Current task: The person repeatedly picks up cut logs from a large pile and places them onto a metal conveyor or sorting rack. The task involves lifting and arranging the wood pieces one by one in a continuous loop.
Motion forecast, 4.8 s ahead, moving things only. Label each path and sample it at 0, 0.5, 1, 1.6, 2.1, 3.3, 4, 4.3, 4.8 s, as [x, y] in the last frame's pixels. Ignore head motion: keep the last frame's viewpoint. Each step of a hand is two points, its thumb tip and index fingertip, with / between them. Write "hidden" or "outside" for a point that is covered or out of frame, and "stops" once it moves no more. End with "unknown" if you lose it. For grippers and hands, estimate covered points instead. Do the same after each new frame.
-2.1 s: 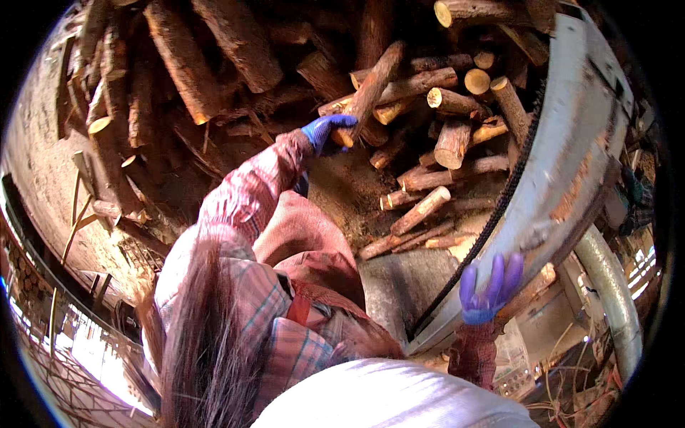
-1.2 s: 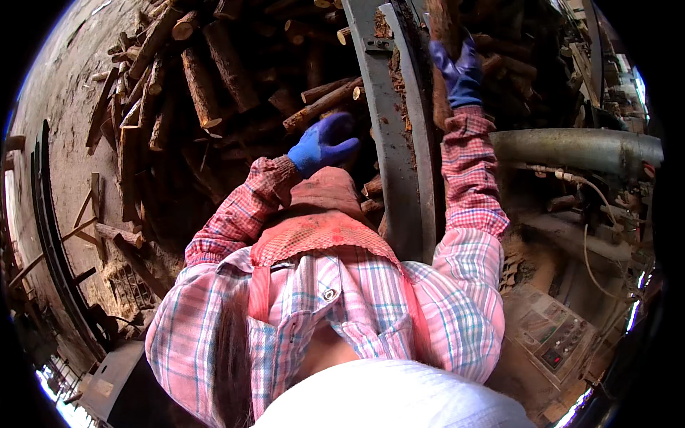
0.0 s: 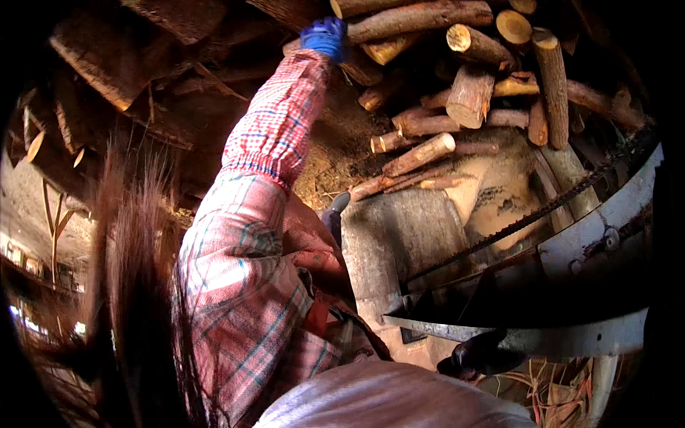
slender brown bark log: [555, 305] [527, 314] [527, 314] hidden hidden hidden hidden hidden hidden
long log with orange patches: [396, 24] [332, 146] [530, 397] [632, 235] [516, 274] [516, 274] [516, 274] [516, 274] hidden
long slim brown log: [415, 7] [415, 7] [415, 7] [415, 7] outside [326, 353] outside outside [621, 260]
left hand: [347, 46]/[340, 21] [321, 200]/[326, 180] outside [320, 174]/[289, 132] [346, 20]/outside [332, 344]/[334, 319] [460, 406]/[488, 406] unknown
right hand: [494, 320]/[526, 331] [488, 307]/[532, 313] [500, 399]/[558, 378] [557, 282]/[596, 292] [494, 305]/[529, 321] [318, 264]/[289, 250] [378, 369]/[433, 358] [532, 395]/[587, 376] [559, 263]/[597, 258]

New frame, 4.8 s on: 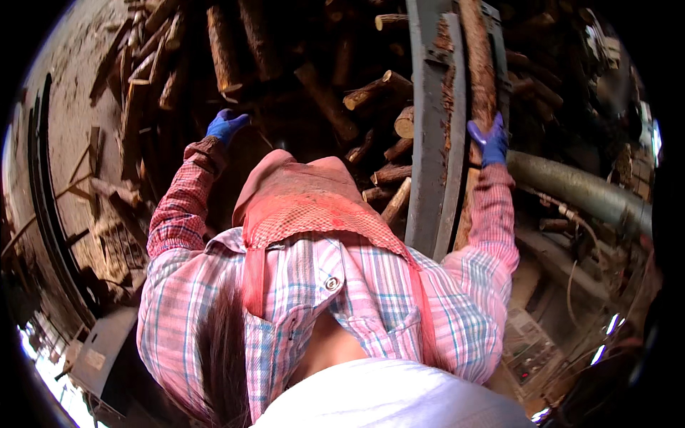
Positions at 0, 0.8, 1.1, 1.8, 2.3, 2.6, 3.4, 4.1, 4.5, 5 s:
long slim brown log: [481, 75] [486, 181] [486, 181] [486, 181] [486, 181] hidden hidden hidden hidden hidden
rough bark log with yellow end: [398, 83] [398, 83] [415, 90] [343, 89] [328, 47] [483, 67] [437, 40] stops
thick log with yellow stripped patch: [366, 94] [366, 94] [366, 94] [366, 94] [366, 94] [366, 94] [366, 94] [375, 88] [327, 107] [328, 82]
left hand: [245, 118]/[232, 112] [363, 99]/[361, 90] [411, 90]/[412, 88] [332, 113]/[333, 115] [334, 116]/[317, 97] [387, 123]/[379, 96] [306, 144]/[298, 142] [372, 112]/[363, 95] [326, 125]/[332, 126] [330, 109]/[338, 112]
right hand: [469, 123]/[498, 111] [418, 129]/[429, 105] [422, 130]/[433, 107] [395, 111]/[420, 93] [323, 57]/[316, 58] [473, 45]/[486, 29] [415, 94]/[436, 74] [425, 115]/[423, 95] [414, 104]/[427, 88] [337, 85]/[319, 92]

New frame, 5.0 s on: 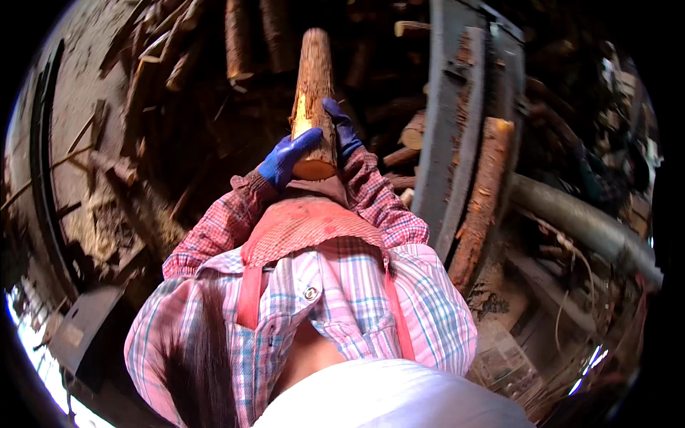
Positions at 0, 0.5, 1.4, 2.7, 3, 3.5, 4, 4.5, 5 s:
thick log with yellow stripped patch: [314, 104] [512, 54] [489, 159] [489, 159] [489, 159] hidden hidden hidden hidden
thick dark scaly bark log: [323, 92] [323, 92] [323, 92] [317, 80] [464, 55] [501, 33] [519, 54] hidden hidden
thin slightly bent log: hidden hidden [174, 177] [174, 177] [174, 177] [174, 177] [174, 177] [174, 177] [176, 159]
left hand: [315, 133]/[325, 134] [302, 147]/[289, 128] [242, 164]/[245, 167] [298, 58]/[326, 64] [445, 33]/[449, 25] [212, 180]/[216, 185] [206, 215]/[215, 217] [221, 218]/[232, 221] [216, 205]/[205, 211]
right hand: [328, 103]/[310, 107] [495, 74]/[525, 64] [322, 158]/[331, 146] [299, 129]/[335, 112] [448, 80]/[465, 56] [491, 67]/[506, 68] [447, 65]/[470, 72] [234, 110]/[241, 103] [211, 122]/[206, 113]

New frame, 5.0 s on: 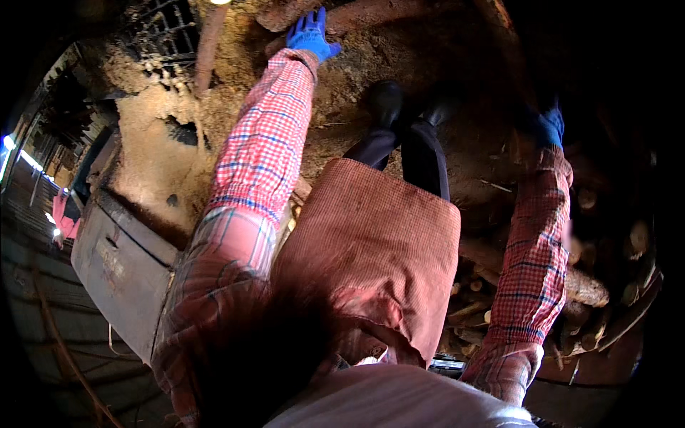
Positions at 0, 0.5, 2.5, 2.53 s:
reddish-brown bark log: [359, 17] [384, 81] [439, 402] [436, 401]
thin slightly bent log: [512, 53] [530, 140] [380, 421] [373, 421]
left hand: [337, 40]/[319, 6] [386, 86]/[377, 73] [443, 407]/[447, 399] [442, 407]/[445, 400]
right hand: [527, 96]/[545, 88] [487, 153]/[485, 145] [405, 370]/[403, 372] [399, 372]/[394, 375]

